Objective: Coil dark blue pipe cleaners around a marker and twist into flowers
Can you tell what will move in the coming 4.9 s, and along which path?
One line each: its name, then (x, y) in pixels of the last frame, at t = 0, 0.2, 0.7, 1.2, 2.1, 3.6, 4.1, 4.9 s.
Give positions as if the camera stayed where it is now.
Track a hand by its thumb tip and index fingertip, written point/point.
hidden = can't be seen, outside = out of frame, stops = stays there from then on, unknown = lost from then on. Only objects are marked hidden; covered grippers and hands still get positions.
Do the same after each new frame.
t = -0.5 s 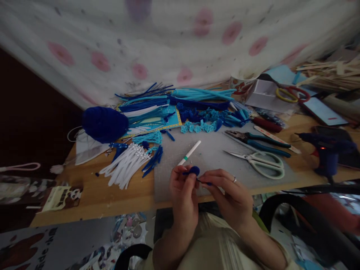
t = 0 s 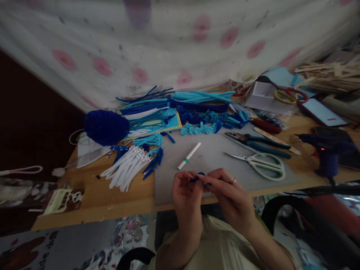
dark blue pipe cleaner flower: (199, 177) (203, 182) (219, 192) (218, 194) (215, 188) (204, 187) (210, 191) (206, 185)
left hand: (202, 178)/(192, 178) (210, 185)/(197, 182) (219, 195)/(211, 187) (218, 205)/(224, 206) (212, 194)/(216, 195) (201, 190)/(197, 184) (206, 193)/(198, 195) (210, 199)/(209, 182)
right hand: (213, 186)/(199, 178) (217, 193)/(202, 183) (223, 196)/(217, 163) (223, 197)/(213, 177) (222, 192)/(223, 196) (214, 193)/(213, 196) (207, 195)/(212, 202) (206, 191)/(210, 195)

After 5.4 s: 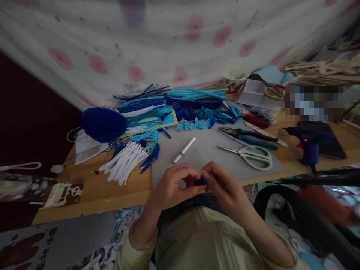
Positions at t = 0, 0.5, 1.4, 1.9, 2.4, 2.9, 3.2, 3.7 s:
dark blue pipe cleaner flower: (200, 181) (198, 181) (199, 178) (201, 175) (204, 176) (196, 183) (197, 181) (204, 193)
left hand: (206, 189)/(200, 185) (197, 187)/(194, 186) (200, 179)/(198, 176) (198, 178)/(193, 176) (201, 189)/(197, 176) (202, 185)/(201, 183) (203, 184)/(201, 181) (216, 200)/(203, 191)
right hand: (202, 172)/(203, 184) (202, 173)/(204, 182) (203, 182)/(200, 199) (202, 183)/(202, 197) (205, 181)/(205, 194) (206, 173)/(199, 195) (209, 184)/(199, 184) (199, 191)/(204, 195)

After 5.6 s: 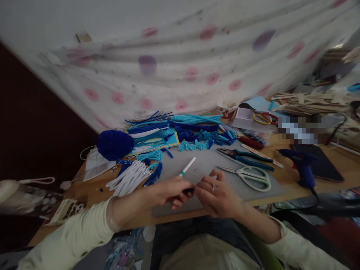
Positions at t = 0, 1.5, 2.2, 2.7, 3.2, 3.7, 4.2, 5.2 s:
dark blue pipe cleaner flower: (190, 191) (204, 194) (197, 192) (199, 187) (199, 190) (196, 192) (194, 192) (201, 193)
left hand: (201, 179)/(190, 194) (195, 194)/(203, 193) (196, 189)/(195, 196) (198, 187)/(198, 195) (194, 192)/(196, 197) (191, 198)/(197, 200) (196, 209)/(200, 217) (198, 197)/(199, 196)
right hand: (198, 193)/(197, 200) (203, 186)/(208, 203) (198, 191)/(199, 206) (197, 189)/(197, 192) (197, 194)/(195, 193) (195, 192)/(197, 201) (196, 191)/(198, 201) (201, 191)/(199, 198)

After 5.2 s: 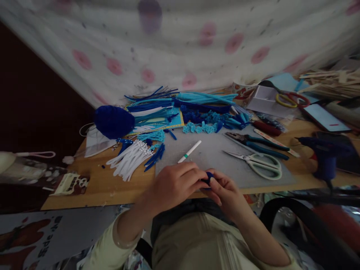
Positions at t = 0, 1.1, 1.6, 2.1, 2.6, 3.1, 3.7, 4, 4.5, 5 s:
dark blue pipe cleaner flower: (209, 178) (219, 179) (210, 171) (202, 180) (202, 184) (198, 181) (197, 178) (198, 180) (203, 183) (198, 179)
left hand: (206, 182)/(206, 181) (215, 176)/(209, 180) (204, 167)/(205, 176) (199, 175)/(201, 184) (203, 173)/(206, 182) (193, 176)/(199, 183) (193, 170)/(196, 177) (194, 170)/(197, 179) (201, 171)/(201, 184) (195, 180)/(199, 180)
right hand: (209, 176)/(205, 183) (222, 179)/(214, 175) (212, 171)/(213, 161) (211, 176)/(203, 178) (212, 178)/(201, 181) (201, 181)/(198, 183) (200, 173)/(202, 182) (203, 174)/(204, 187) (209, 182)/(205, 181) (199, 173)/(201, 183)

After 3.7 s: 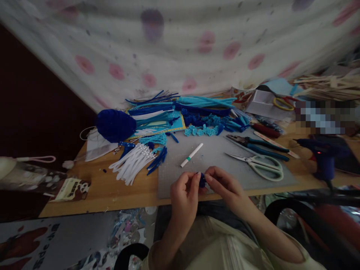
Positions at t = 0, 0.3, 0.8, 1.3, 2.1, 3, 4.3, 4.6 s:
dark blue pipe cleaner flower: (202, 181) (204, 182) (209, 185) (204, 181) (203, 185) (204, 190) (203, 194) (197, 192)
left hand: (198, 173)/(201, 180) (200, 173)/(202, 181) (207, 173)/(207, 186) (201, 183)/(205, 183) (200, 177)/(206, 176) (202, 184)/(203, 184) (203, 185)/(202, 188) (196, 178)/(197, 189)
right hand: (206, 175)/(207, 184) (209, 176)/(210, 189) (215, 185)/(211, 183) (205, 176)/(206, 185) (211, 184)/(203, 180) (213, 191)/(206, 187) (208, 189)/(200, 190) (203, 185)/(196, 188)

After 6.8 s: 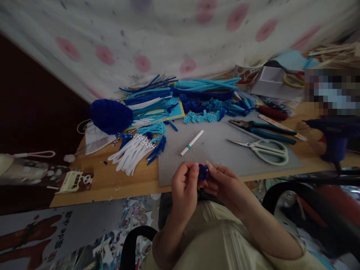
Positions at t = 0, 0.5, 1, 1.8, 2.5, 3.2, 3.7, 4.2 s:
dark blue pipe cleaner flower: (202, 173) (203, 175) (199, 171) (205, 176) (206, 167) (211, 165) (215, 169) (212, 171)
left hand: (197, 163)/(201, 172) (199, 167)/(202, 173) (197, 176)/(206, 173) (198, 168)/(202, 170) (195, 167)/(201, 160) (207, 170)/(204, 171) (212, 175)/(206, 174) (210, 175)/(209, 172)
right hand: (204, 164)/(205, 176) (204, 170)/(204, 177) (202, 167)/(208, 181) (207, 178)/(206, 175) (209, 174)/(213, 173) (215, 169)/(215, 172) (217, 172)/(220, 181) (214, 173)/(219, 183)

